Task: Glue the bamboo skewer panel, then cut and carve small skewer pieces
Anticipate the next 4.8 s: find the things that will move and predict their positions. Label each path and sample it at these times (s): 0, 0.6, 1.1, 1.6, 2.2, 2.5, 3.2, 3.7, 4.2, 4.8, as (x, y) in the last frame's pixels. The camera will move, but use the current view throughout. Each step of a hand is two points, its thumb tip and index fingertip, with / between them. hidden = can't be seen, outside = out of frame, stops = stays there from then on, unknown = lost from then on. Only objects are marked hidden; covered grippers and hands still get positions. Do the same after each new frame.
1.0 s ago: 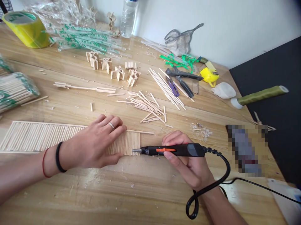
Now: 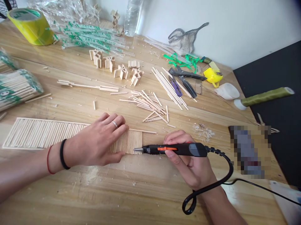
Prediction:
black hot glue pen with orange trigger: (172, 150) (172, 141) (174, 143) (175, 148) (173, 149) (172, 146) (173, 138) (178, 142) (169, 151) (171, 150)
right hand: (167, 149)/(168, 146) (166, 141)/(169, 140) (171, 142)/(171, 141) (172, 147)/(173, 146) (171, 148)/(171, 147) (170, 146)/(170, 144) (168, 139)/(170, 136) (175, 141)/(176, 140) (167, 151)/(167, 149) (168, 150)/(168, 147)

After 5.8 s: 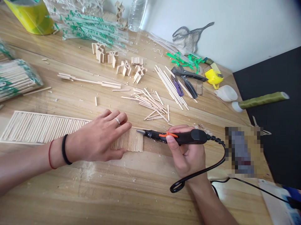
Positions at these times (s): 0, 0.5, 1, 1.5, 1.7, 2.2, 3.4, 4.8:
black hot glue pen with orange trigger: (174, 137) (176, 138) (172, 140) (172, 143) (172, 146) (171, 148) (175, 139) (173, 146)
right hand: (167, 137)/(170, 135) (171, 137)/(174, 136) (166, 140)/(170, 138) (167, 143)/(170, 142) (168, 145)/(169, 143) (168, 148)/(168, 145) (169, 139)/(173, 139) (170, 146)/(170, 145)

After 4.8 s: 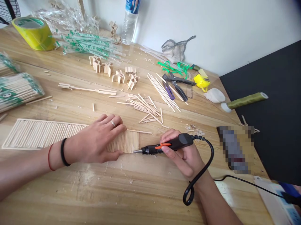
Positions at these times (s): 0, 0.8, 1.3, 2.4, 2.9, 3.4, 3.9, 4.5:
black hot glue pen with orange trigger: (166, 146) (164, 145) (167, 147) (165, 143) (171, 140) (163, 144) (164, 149) (164, 151)
right hand: (163, 146)/(163, 146) (161, 146)/(161, 143) (165, 147)/(165, 145) (160, 144)/(162, 143) (164, 140)/(167, 138) (157, 145)/(160, 143) (161, 150)/(161, 148) (159, 151)/(159, 148)

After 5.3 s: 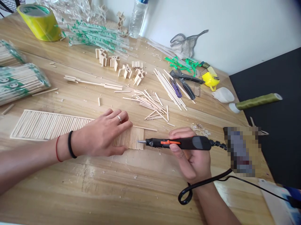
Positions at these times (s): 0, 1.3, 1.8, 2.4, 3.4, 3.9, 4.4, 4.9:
black hot glue pen with orange trigger: (175, 144) (172, 144) (172, 140) (173, 141) (173, 138) (172, 136) (170, 142) (170, 136)
right hand: (169, 144)/(170, 141) (167, 142)/(169, 142) (168, 140)/(169, 139) (168, 140)/(170, 138) (170, 137)/(169, 135) (167, 136)/(168, 134) (167, 141)/(166, 140) (167, 137)/(167, 135)

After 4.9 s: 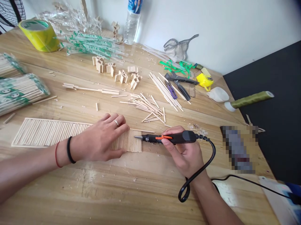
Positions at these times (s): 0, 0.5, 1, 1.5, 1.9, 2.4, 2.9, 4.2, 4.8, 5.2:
black hot glue pen with orange trigger: (167, 138) (166, 139) (163, 146) (166, 140) (165, 143) (170, 148) (165, 145) (164, 148) (175, 140) (174, 139)
right hand: (163, 139)/(163, 137) (164, 139)/(165, 141) (165, 144)/(163, 145) (164, 138)/(166, 139) (164, 144)/(164, 142) (170, 148)/(169, 147) (163, 144)/(164, 143) (162, 149)/(163, 148) (173, 140)/(172, 139) (173, 138)/(170, 138)

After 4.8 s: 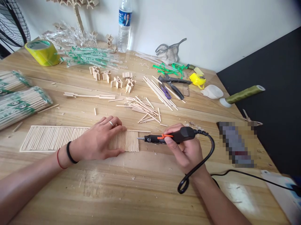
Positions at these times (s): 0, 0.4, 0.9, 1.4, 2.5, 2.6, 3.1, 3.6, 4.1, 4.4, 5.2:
black hot glue pen with orange trigger: (167, 137) (167, 137) (165, 137) (163, 138) (160, 140) (160, 140) (159, 140) (160, 138) (160, 136) (169, 135) (163, 138)
right hand: (166, 137)/(165, 137) (166, 136)/(164, 136) (165, 136)/(163, 136) (161, 137)/(161, 137) (157, 141)/(158, 142) (157, 141)/(158, 142) (157, 141)/(158, 142) (157, 139)/(157, 138) (157, 137)/(159, 136) (167, 134)/(166, 135) (161, 139)/(163, 139)

